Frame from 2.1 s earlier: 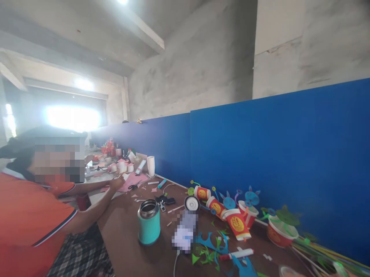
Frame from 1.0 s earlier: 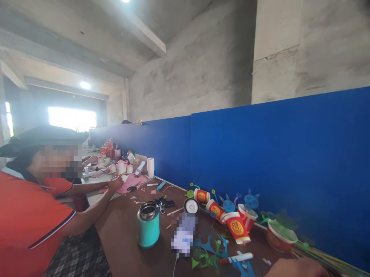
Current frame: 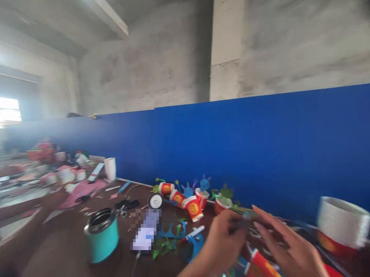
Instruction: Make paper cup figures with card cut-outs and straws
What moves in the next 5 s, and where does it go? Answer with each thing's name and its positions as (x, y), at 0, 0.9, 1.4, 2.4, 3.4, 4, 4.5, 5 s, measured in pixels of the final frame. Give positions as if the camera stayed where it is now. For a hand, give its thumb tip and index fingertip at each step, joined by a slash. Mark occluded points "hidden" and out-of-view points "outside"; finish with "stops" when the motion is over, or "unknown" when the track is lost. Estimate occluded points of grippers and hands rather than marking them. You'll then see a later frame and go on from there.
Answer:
green straws with blue taped tip: (246, 223) (260, 237) (254, 227) (270, 254) (265, 249) (282, 262) (278, 257) (280, 243)
left hand: (256, 230)/(253, 227) (263, 238)/(270, 239) (264, 228)/(261, 232) (249, 222)/(253, 229) (248, 222)/(246, 235) (239, 213)/(237, 226) (239, 212)/(237, 226) (232, 200)/(229, 214)

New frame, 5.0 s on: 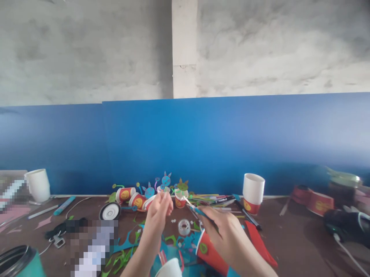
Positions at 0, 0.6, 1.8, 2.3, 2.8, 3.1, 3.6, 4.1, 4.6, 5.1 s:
green straws with blue taped tip: (208, 221) (193, 226) hidden hidden hidden hidden hidden hidden hidden hidden
white paper cup: (170, 270) (170, 270) (167, 275) (164, 248) (191, 267) (174, 258) (168, 260) stops
blue spiky card animal cut-out: (187, 245) (187, 245) (157, 235) (149, 204) (55, 212) (104, 199) (163, 206) (176, 196) (142, 190) (178, 204)
bunch of orange and pink straws: (171, 258) hidden (154, 255) (151, 231) (98, 213) (131, 222) (164, 223) (183, 205) (200, 219) (191, 218)
left hand: (173, 195)/(173, 208) (164, 201)/(163, 226) (129, 189)/(142, 200) (155, 186)/(163, 190) (76, 202)/(71, 208) (107, 195)/(100, 198) (165, 193)/(168, 200) (180, 205)/(177, 211) (144, 190)/(139, 195) (183, 208)/(181, 203)
right hand: (199, 216)/(193, 217) (192, 220)/(192, 239) (160, 272)/(169, 258) (159, 262)/(156, 232) outside/(178, 237) outside/(175, 233) (169, 229)/(165, 219) (191, 217)/(185, 200) (198, 202)/(195, 216) (189, 208)/(189, 220)

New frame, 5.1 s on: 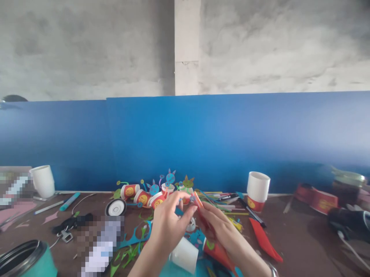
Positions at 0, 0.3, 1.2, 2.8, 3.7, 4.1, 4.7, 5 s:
bunch of orange and pink straws: (205, 216) (204, 218) (205, 224) (188, 226) (184, 218) (177, 213) stops
black-handled scissors: (213, 272) (213, 272) (213, 272) hidden (203, 204) (191, 218) (192, 228) (194, 224)
large red paper cup: (218, 253) (218, 253) (218, 253) hidden (226, 269) stops
left hand: (192, 205)/(190, 200) (192, 206)/(194, 205) (192, 201)/(194, 210) (189, 199)/(188, 202) (183, 195)/(184, 200) (175, 192)/(177, 198) (176, 192)/(178, 200) (178, 194)/(180, 200)
right hand: (199, 206)/(198, 217) (196, 207)/(196, 225) (198, 208)/(197, 222) unknown

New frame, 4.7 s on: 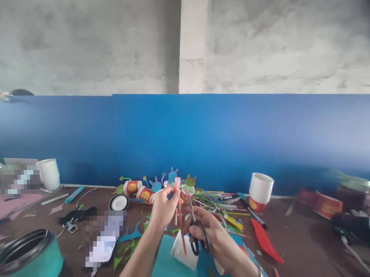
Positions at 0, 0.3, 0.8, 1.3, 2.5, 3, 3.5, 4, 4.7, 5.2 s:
blue spiky card animal cut-out: hidden hidden hidden (185, 207) (180, 213) (183, 211) (185, 208) (188, 206) (178, 200) (128, 186)
bunch of orange and pink straws: (179, 211) (181, 212) (186, 212) (196, 224) (187, 223) (193, 218) (198, 217) (207, 218) (214, 218) (214, 219)
black-handled scissors: (195, 225) (198, 221) (198, 222) (203, 216) (220, 218) (206, 232) (202, 237) (204, 252) stops
left hand: (179, 190)/(181, 197) (181, 191)/(182, 198) (182, 193)/(183, 200) (195, 203)/(198, 211) (196, 212)/(190, 226) (191, 196)/(188, 201) (195, 197)/(190, 200) (199, 204)/(199, 204) (192, 194)/(187, 199) (145, 177)/(142, 179)
right hand: (190, 229)/(187, 215) (191, 223)/(186, 219) (192, 220)/(188, 223) (197, 210)/(197, 221) (227, 202)/(220, 211) (200, 237)/(203, 226) (204, 246)/(196, 233) (195, 212)/(196, 220) (207, 208)/(208, 221) (210, 219)/(218, 235)

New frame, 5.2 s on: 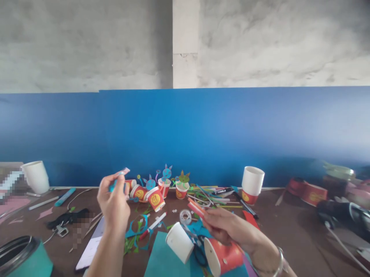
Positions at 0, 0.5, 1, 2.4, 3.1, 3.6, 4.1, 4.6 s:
white paper cup: (180, 242) (180, 242) (180, 242) (180, 242) (180, 242) (175, 233) (175, 237) (175, 237)
blue spiky card animal cut-out: (117, 185) (118, 194) (105, 195) hidden hidden hidden hidden hidden
bunch of orange and pink straws: (202, 215) (216, 197) (211, 197) stops
small red paper cup with yellow emblem: (155, 199) (155, 199) (146, 198) (172, 207) (168, 220) (147, 261) stops
blue card rabbit cut-out: (150, 184) (150, 184) (150, 184) hidden (146, 186) (139, 179) (178, 196) (159, 197)
bunch of orange straws with blue card tips: hidden hidden hidden (166, 192) (159, 200) (157, 194) (182, 208) (193, 215)
left hand: (136, 176)/(133, 178) (121, 184)/(117, 186) (111, 186)/(101, 185) unknown
right hand: (201, 214)/(209, 230) (214, 193)/(209, 185) (164, 205)/(167, 208) (186, 219)/(181, 216) (182, 230)/(183, 228) (169, 259)/(169, 232) (177, 209)/(175, 213) (187, 201)/(187, 209)

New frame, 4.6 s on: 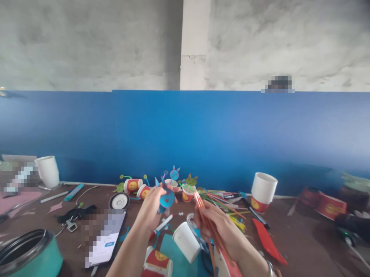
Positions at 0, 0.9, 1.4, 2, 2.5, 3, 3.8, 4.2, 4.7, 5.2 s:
black-handled scissors: (205, 254) (206, 255) (203, 210) (195, 209) (202, 204) (206, 203) (213, 208) (203, 246) (206, 249) (206, 249)
blue card rabbit cut-out: (166, 199) (171, 194) (171, 191) (176, 197) (190, 208) (183, 201) (172, 190) (181, 195) (190, 204) (180, 203)
bunch of orange straws with blue card tips: (205, 221) (182, 201) (178, 200) (183, 200) (194, 198) (194, 196) (179, 198) (190, 203) (205, 210) (201, 220)
left hand: (168, 191)/(170, 187) (188, 196)/(186, 198) (182, 189)/(183, 195) (187, 191)/(186, 200) (190, 208)/(199, 201) (189, 212)/(199, 201) (186, 191)/(188, 198) (196, 198)/(194, 201) (207, 209)/(204, 207) (196, 199)/(195, 198)
right hand: (200, 206)/(198, 214) (211, 261)/(198, 245) (202, 218)/(198, 206) (196, 207)/(193, 211) (204, 199)/(198, 207) (211, 197)/(203, 205) (210, 215)/(214, 209) (209, 246)/(201, 235) (199, 200)/(194, 202) (193, 204)/(194, 217)

